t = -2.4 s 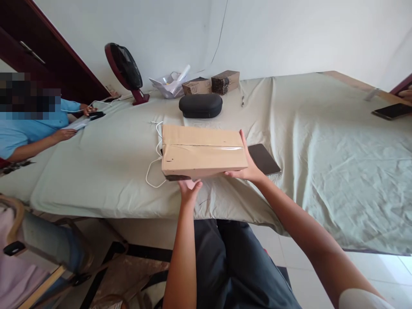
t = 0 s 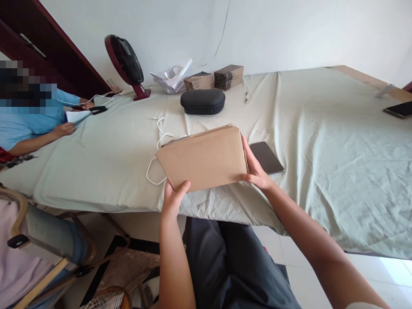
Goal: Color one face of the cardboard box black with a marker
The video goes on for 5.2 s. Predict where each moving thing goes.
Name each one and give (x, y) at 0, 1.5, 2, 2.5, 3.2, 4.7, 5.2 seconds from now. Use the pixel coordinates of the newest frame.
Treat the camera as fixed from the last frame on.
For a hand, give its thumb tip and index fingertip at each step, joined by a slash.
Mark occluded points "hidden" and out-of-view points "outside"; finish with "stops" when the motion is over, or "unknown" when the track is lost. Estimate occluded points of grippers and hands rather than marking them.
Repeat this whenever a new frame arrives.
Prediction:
cardboard box with black-colored corner: (203, 159) (197, 162) (198, 155) (211, 154) (197, 173) hidden (202, 156)
black marker: hidden hidden (239, 153) (239, 153) (239, 153) (257, 140) (207, 258)
right hand: (242, 176)/(240, 134) (239, 174)/(236, 140) (232, 166)/(231, 155) unknown

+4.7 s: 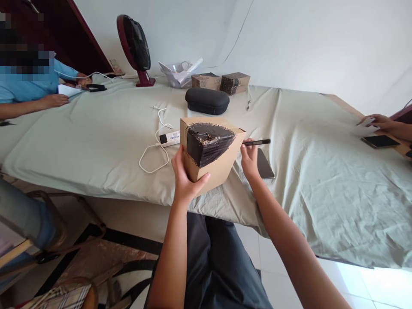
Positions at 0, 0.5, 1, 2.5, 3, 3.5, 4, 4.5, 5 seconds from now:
cardboard box with black-colored corner: hidden (203, 149) (200, 147) hidden (190, 154) (189, 152) (191, 151) (188, 148) (188, 148)
black marker: (257, 142) (210, 227) (198, 214) (211, 191) (233, 169) (238, 168) (273, 151) (253, 140) (233, 144)
right hand: (242, 144)/(246, 142) (205, 187)/(205, 192) (198, 179)/(198, 184) (206, 175)/(213, 178) (220, 154)/(227, 160) (223, 153)/(230, 159) (263, 141)/(256, 138) (239, 143)/(236, 144) (228, 150)/(228, 156)

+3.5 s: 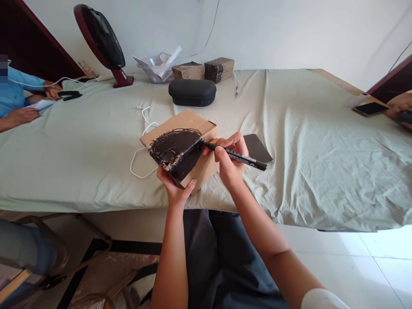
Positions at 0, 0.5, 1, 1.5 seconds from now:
black marker: (236, 156) (270, 133) (245, 127) (225, 134)
right hand: (217, 143)/(226, 148) (258, 124)/(250, 122) (232, 131)/(230, 133) (222, 141)/(224, 147)

